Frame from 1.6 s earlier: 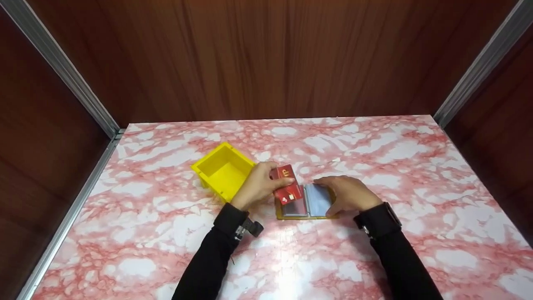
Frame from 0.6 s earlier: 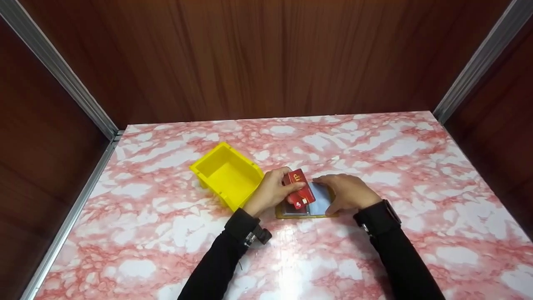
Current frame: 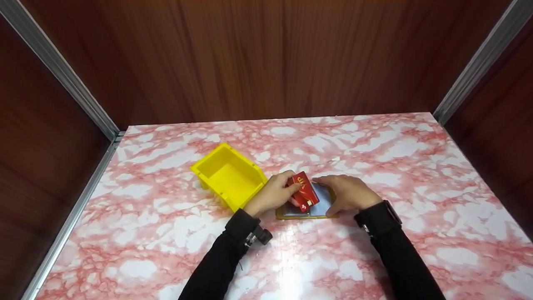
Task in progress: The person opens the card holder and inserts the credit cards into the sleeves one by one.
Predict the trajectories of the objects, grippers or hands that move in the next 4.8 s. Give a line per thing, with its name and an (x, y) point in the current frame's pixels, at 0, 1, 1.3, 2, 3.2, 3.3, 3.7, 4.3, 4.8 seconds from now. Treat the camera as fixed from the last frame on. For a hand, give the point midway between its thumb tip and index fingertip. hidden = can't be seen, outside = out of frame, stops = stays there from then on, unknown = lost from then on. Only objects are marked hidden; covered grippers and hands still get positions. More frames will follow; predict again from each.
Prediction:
red VIP credit card: (303, 189) (305, 189) (307, 189) (309, 186) (317, 191) (315, 194) (315, 196) (315, 193) (311, 196)
left hand: (306, 182) (307, 182) (310, 181) (308, 177) (299, 199) stops
right hand: (324, 195) (324, 194) (321, 174) (317, 167) (323, 177) (322, 181) (323, 184) (322, 180) (319, 184)

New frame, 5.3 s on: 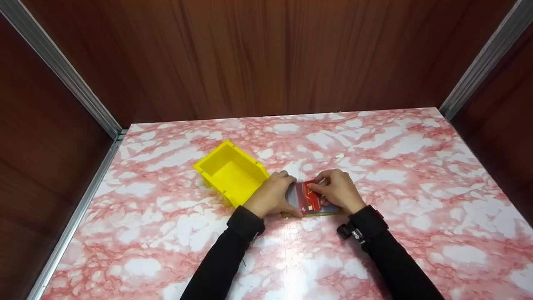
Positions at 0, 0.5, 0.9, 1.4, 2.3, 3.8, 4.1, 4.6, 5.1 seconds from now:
yellow card holder with clear sleeves: (310, 203) (312, 204) (312, 205) (313, 205) (313, 205) (314, 199) (316, 199) (327, 193) (328, 196)
left hand: (304, 196) (307, 198) (306, 198) (305, 198) (305, 199) (302, 194) (309, 186) (326, 199) (331, 212)
right hand: (315, 183) (309, 184) (311, 185) (306, 183) (303, 186) (338, 193) (338, 192) (337, 184) (342, 183)

